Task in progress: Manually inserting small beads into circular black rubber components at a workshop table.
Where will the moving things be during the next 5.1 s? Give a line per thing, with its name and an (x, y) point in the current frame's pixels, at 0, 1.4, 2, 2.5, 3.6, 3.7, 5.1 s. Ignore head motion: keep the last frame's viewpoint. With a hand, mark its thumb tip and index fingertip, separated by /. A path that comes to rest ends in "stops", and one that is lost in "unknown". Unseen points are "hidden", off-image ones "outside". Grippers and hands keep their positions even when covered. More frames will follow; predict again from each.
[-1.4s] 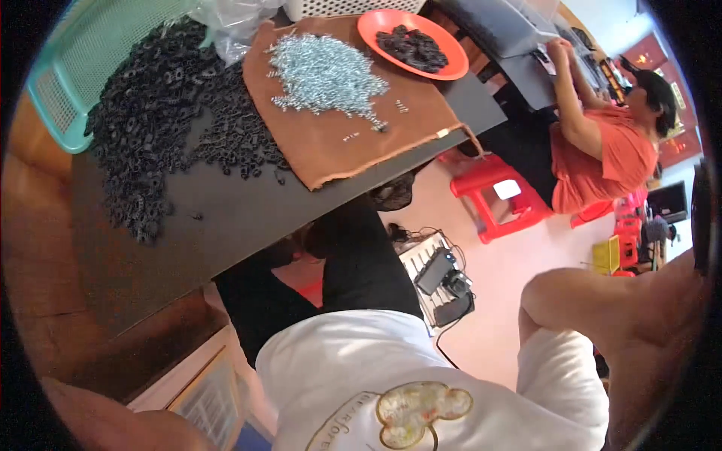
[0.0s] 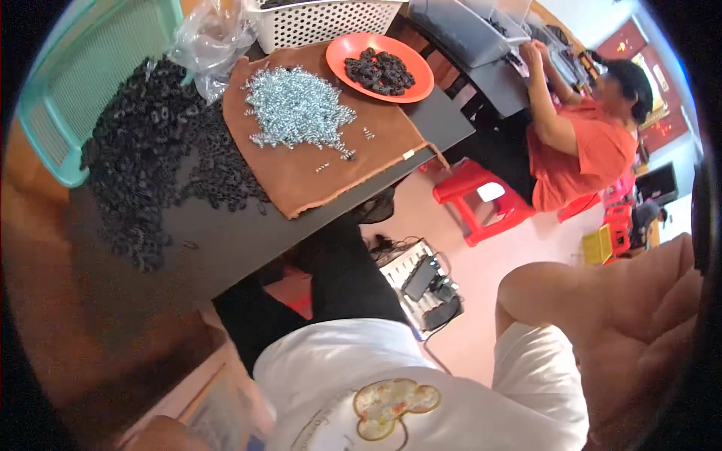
left hand: (78, 329)/(57, 298) (191, 254)/(138, 211) (154, 284)/(137, 259) (143, 291)/(143, 279) (176, 271)/(199, 269) (175, 270)/(197, 269) (186, 262)/(204, 264)
right hand: (619, 345)/(618, 342) (240, 296)/(226, 279) (202, 245)/(196, 230) (182, 248)/(180, 239) (235, 261)/(219, 240) (244, 241)/(233, 223) (331, 171)/(317, 161)

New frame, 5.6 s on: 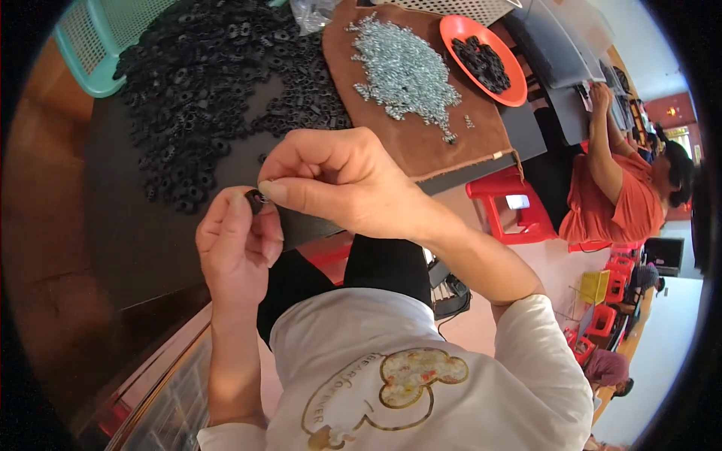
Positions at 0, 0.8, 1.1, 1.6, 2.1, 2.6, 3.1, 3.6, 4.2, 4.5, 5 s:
black plastic cord-lock housing: (255, 201) (236, 209) (210, 215) (221, 213) (229, 204) (281, 189) (294, 196) (300, 206) (304, 206) (307, 198) (320, 198)
small silver coil spring: (261, 197) (238, 206) (211, 212) (224, 211) (232, 202) (286, 187) hidden hidden hidden hidden hidden
small black plastic plunger: (263, 159) (263, 159) (263, 159) (269, 164) (277, 171) (312, 176) (304, 192) (306, 201) (312, 200) (314, 194) (323, 189)
left hand: (230, 194)/(263, 201) (214, 203)/(245, 206) (187, 211)/(217, 217) (192, 206)/(227, 213) (203, 200)/(232, 203) (257, 177)/(287, 190) (270, 184)/(294, 198) (280, 197)/(295, 205) (292, 197)/(305, 205) (293, 191)/(304, 204) (309, 194)/(323, 207)
right hand: (274, 194)/(280, 194) (296, 184)/(291, 158) (295, 159)/(291, 149) (272, 164)/(272, 153) (284, 180)/(280, 164) (331, 176)/(326, 173) (316, 190)/(316, 191) (318, 200)/(324, 206) (320, 203)/(326, 208) (324, 193)/(322, 199) (331, 185)/(332, 186)

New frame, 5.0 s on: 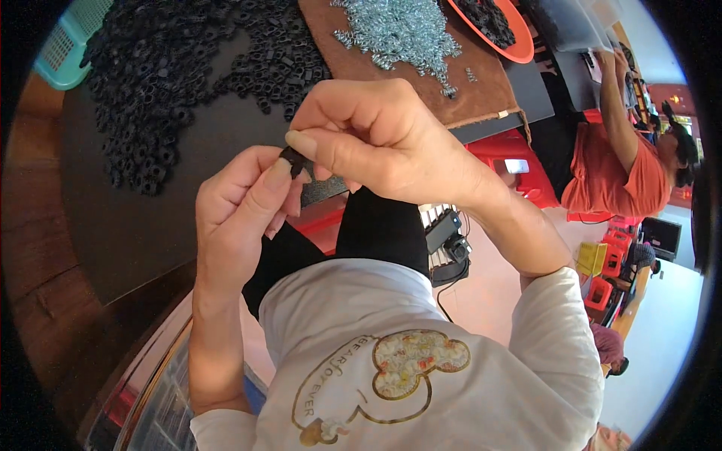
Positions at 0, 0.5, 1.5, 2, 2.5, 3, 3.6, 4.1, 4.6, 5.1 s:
black plastic cord-lock housing: (292, 163) (297, 168) (325, 161) hidden hidden hidden hidden hidden hidden hidden
black plastic cord-lock housing: hidden hidden hidden hidden hidden hidden (227, 105) (254, 165) (253, 181) (228, 175)
left hand: (279, 159)/(298, 174) (279, 170)/(299, 181) (278, 180)/(301, 191) (288, 180)/(308, 189) (294, 178)/(308, 189) (294, 187)/(302, 194) (228, 169)/(262, 158) (242, 174)/(258, 151) (228, 173)/(254, 167) (197, 164)/(247, 151)
right hand: (302, 146)/(306, 148) (298, 214)/(296, 145) (335, 179)/(341, 138) (486, 15)/(501, 19) (241, 79)/(241, 62) (206, 126)/(189, 107) (243, 123)/(237, 98) (295, 168)/(264, 131) (271, 200)/(241, 161) (242, 205)/(226, 153)

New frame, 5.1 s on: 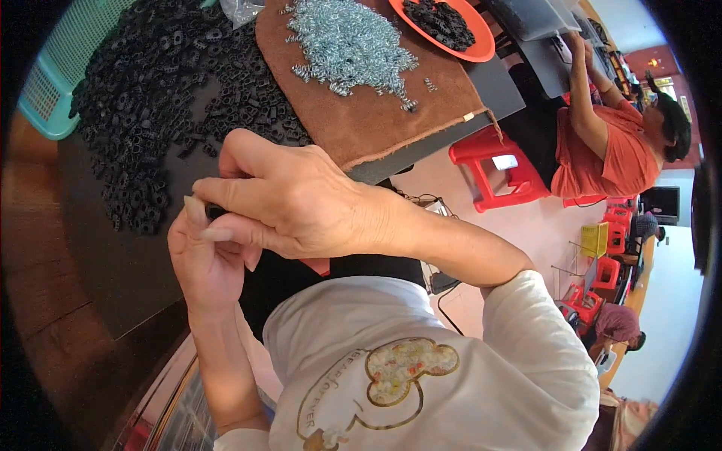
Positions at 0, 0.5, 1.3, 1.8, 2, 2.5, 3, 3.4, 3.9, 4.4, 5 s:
black plastic cord-lock housing: (215, 212) (225, 225) (217, 220) (225, 221) (226, 221) (227, 219) (240, 201) (245, 208) (242, 210) (238, 210) (232, 211)
tangled clump of silver springs: hidden hidden hidden (365, 105) (365, 105) (363, 100) (293, 128) hidden hidden hidden hidden
left hand: (188, 204)/(230, 188) (194, 203)/(227, 230) (181, 219)/(224, 223) (190, 221)/(229, 221) (196, 218)/(231, 224) (193, 210)/(230, 222) (206, 182)/(241, 205) (213, 185)/(246, 210) (210, 192)/(244, 211) (207, 190)/(241, 212) (202, 192)/(234, 214)
right hand: (230, 237)/(210, 193) (367, 73)/(370, 48) (381, 110)/(379, 91) (407, 76)/(402, 61) (384, 115)/(382, 99) (382, 94)/(386, 83) (298, 122)/(309, 129) (386, 64)/(389, 59) (397, 74)/(391, 66) (404, 59)/(391, 53) (430, 91)/(421, 83)

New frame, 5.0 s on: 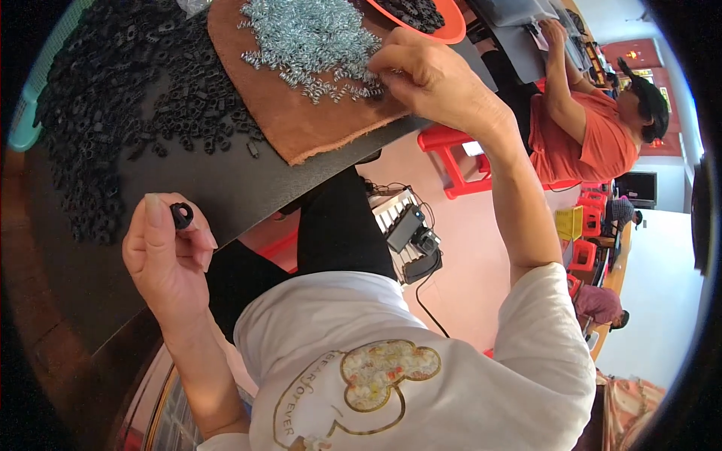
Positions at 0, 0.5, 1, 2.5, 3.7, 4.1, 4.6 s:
black plastic cord-lock housing: (180, 215) (182, 212) (186, 212) (173, 217) (145, 222) (154, 215) (157, 220)
small silver coil spring: hidden hidden (318, 68) hidden (149, 218) (157, 212) hidden
small black plastic plunger: (159, 149) (159, 149) (159, 149) (159, 149) hidden (150, 209) (147, 219)
left hand: (148, 198)/(184, 218) (149, 197)/(185, 217) (150, 195)/(186, 213) (153, 222)/(182, 213) (125, 231)/(154, 222) (132, 224)/(162, 211) (136, 226)/(163, 214)
right hand: (393, 74)/(383, 67) (359, 100)/(363, 93) (338, 76)/(322, 62) (182, 227)/(161, 204) (168, 174)/(161, 162) (161, 201)/(163, 198) (155, 210)/(161, 207)

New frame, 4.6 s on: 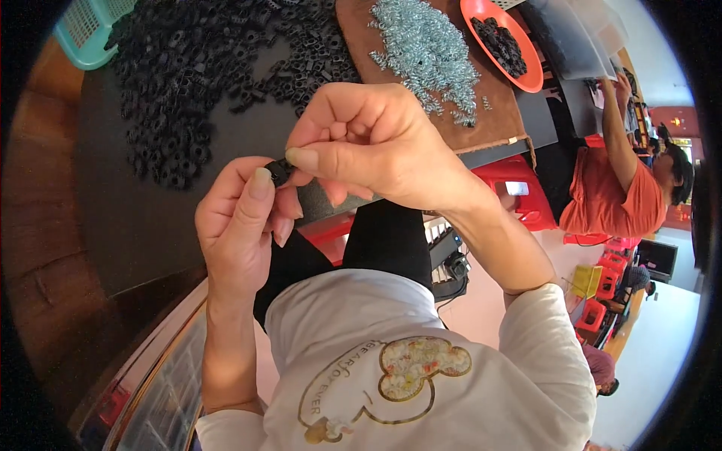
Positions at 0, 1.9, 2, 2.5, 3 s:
black plastic cord-lock housing: (276, 173) (297, 194) (296, 193) (293, 196) (299, 203)
small black plastic plunger: (288, 166) (308, 191) (308, 190) (304, 192) (311, 199)
left hand: (254, 171)/(282, 170) (286, 197)/(299, 191) (286, 196)/(300, 191) (283, 196)/(296, 192) (284, 201)/(299, 197)
right hand: (297, 160)/(303, 159) (325, 194)/(330, 192) (326, 196)/(328, 196) (326, 199)/(328, 199) (329, 199)/(334, 199)

